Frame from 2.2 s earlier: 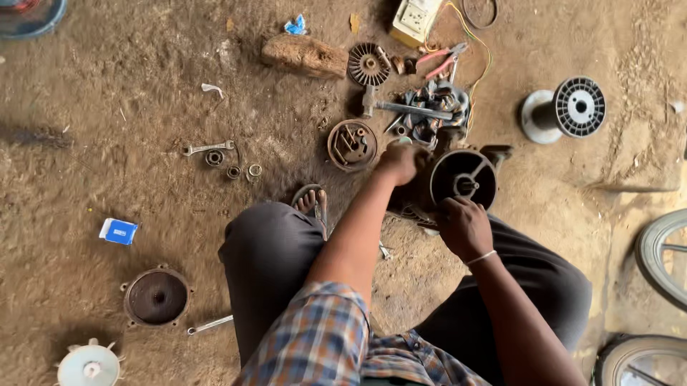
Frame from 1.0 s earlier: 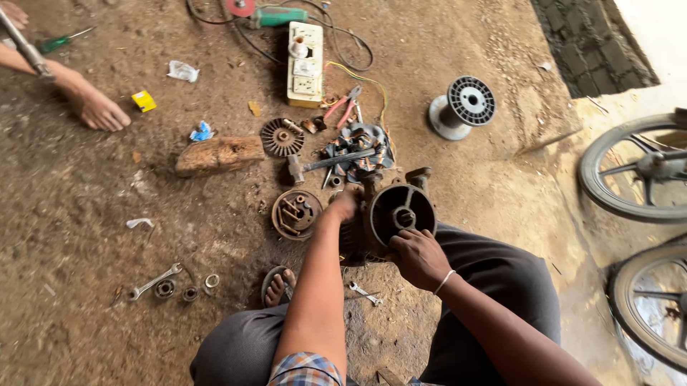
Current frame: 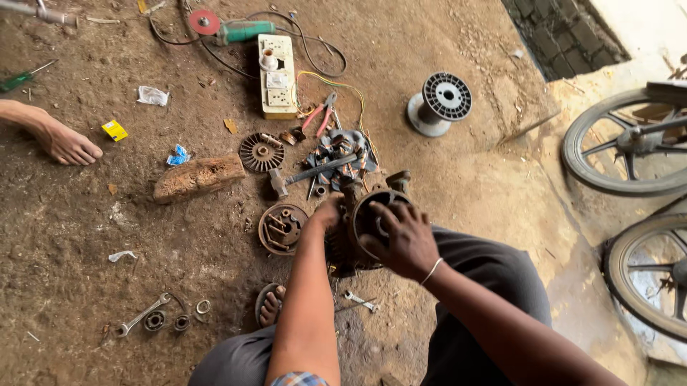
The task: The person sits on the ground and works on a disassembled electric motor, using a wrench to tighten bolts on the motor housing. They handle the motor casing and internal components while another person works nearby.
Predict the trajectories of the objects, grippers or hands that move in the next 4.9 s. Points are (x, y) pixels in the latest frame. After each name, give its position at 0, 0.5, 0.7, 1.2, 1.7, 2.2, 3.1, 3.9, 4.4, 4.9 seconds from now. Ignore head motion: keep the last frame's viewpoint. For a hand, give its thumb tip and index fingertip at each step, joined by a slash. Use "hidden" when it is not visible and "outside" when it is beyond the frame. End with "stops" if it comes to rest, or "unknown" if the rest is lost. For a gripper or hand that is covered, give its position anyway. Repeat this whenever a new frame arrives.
left hand: (338, 216)/(353, 188) (348, 190)/(360, 194) (345, 189)/(358, 200) stops
right hand: (363, 243)/(373, 201) (338, 199)/(354, 190) (333, 197)/(345, 193) (333, 193)/(343, 190) stops

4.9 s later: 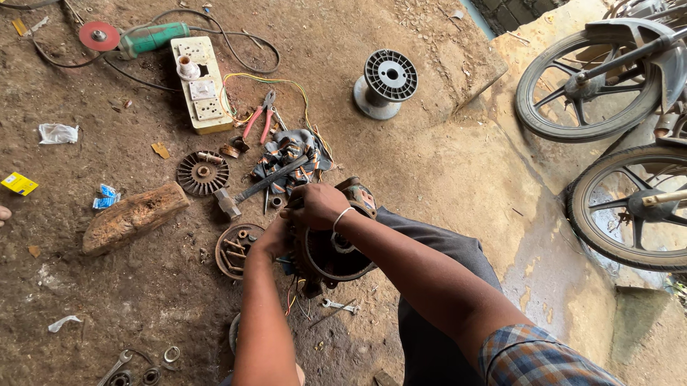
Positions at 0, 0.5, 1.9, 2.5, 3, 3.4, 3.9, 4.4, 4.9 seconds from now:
left hand: (296, 199)/(311, 210) (295, 200)/(312, 211) (291, 200)/(308, 201) (292, 203)/(309, 204) (263, 199)/(260, 189) (267, 223)/(265, 205) (283, 246)/(288, 233) (294, 247)/(300, 238) (295, 239)/(306, 227)
right hand: (284, 216)/(294, 205) (283, 216)/(294, 204) (286, 215)/(296, 204) (288, 215)/(298, 204) (380, 171)/(381, 165) (344, 259)/(359, 242) (353, 241)/(354, 226) (343, 246)/(349, 236) (345, 242)/(348, 227)

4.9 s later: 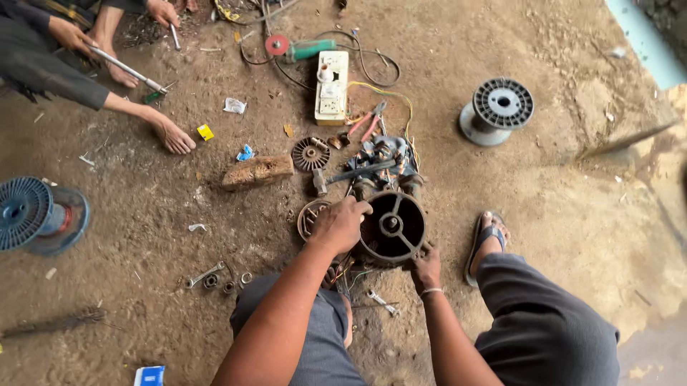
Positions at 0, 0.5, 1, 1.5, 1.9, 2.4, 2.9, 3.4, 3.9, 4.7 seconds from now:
left hand: (356, 219)/(369, 213) (411, 272)/(424, 253) (414, 261)/(423, 253) (415, 262)/(423, 252) (412, 261)/(422, 252) (411, 261)/(420, 253) (409, 263)/(420, 253) (409, 262)/(421, 252) (409, 261)/(422, 250) (411, 267)/(422, 251)
right hand: (405, 245)/(412, 233) (417, 237)/(426, 227) (407, 246)/(419, 233) (406, 249)/(418, 235) (406, 247)/(420, 234) (404, 249)/(419, 235) (401, 246)/(412, 233) (403, 247)/(410, 237) (401, 248)/(412, 237) (407, 245)/(420, 234)

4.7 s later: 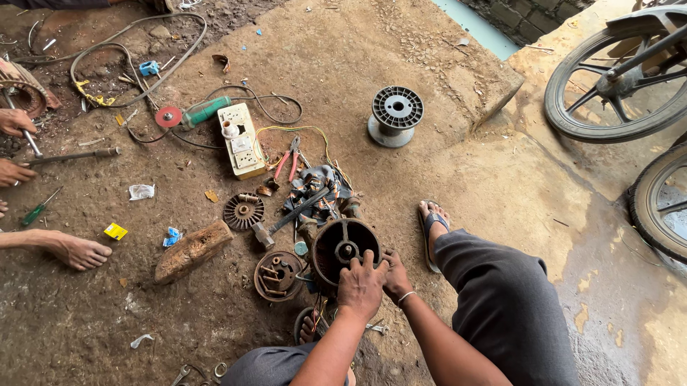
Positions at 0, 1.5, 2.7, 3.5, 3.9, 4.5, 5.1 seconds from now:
dark metal motor housing: (342, 252) (348, 251) (346, 253) (358, 267) (355, 275) (351, 277) (347, 276)
left hand: (379, 281)/(382, 262) (382, 274)/(391, 260) (362, 242)/(344, 231) (328, 249)/(328, 228) (320, 261)/(325, 233) stops
right hand: (368, 262)/(374, 246) (369, 268)/(375, 246) (395, 222)/(393, 213) (374, 214)/(380, 223) (382, 268)/(381, 259) (374, 272)/(371, 266) (366, 275)/(368, 260)

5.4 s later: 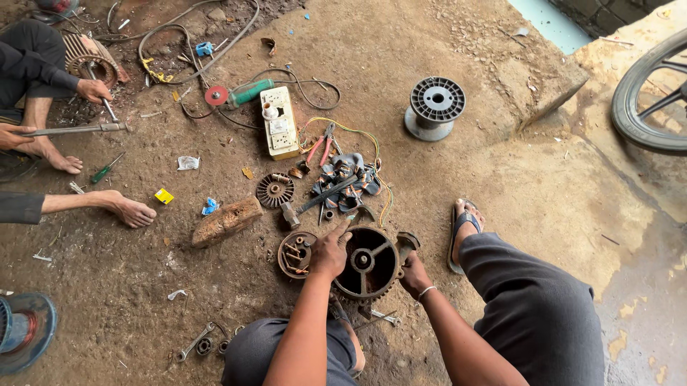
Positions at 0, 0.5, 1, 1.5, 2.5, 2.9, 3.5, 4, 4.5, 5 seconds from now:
left hand: (351, 235)/(348, 219) (350, 239)/(351, 219) (354, 237)/(353, 218) (352, 239)/(353, 218) (357, 237)/(339, 226) (356, 235)/(341, 237) stops

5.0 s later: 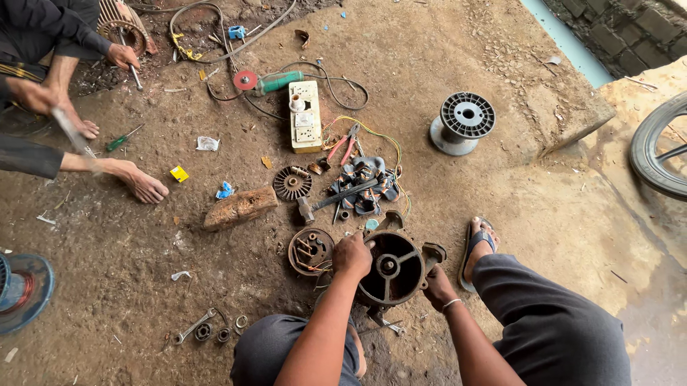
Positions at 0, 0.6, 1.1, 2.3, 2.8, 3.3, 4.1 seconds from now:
dark metal motor housing: (390, 267) (390, 267) (389, 267) (391, 267) (391, 266) (388, 258) (397, 255)
left hand: (369, 245)/(358, 241) (367, 246)/(358, 241) (367, 247)/(357, 238) (368, 246)/(359, 236) (372, 244)/(360, 240) (336, 259)/(339, 268) (390, 282)/(379, 274)
right hand: (406, 267)/(404, 260) (408, 268)/(406, 263) (407, 269)/(407, 259) (406, 275)/(401, 265) (411, 263)/(410, 250) (425, 267)/(421, 250) (448, 264)/(441, 252)

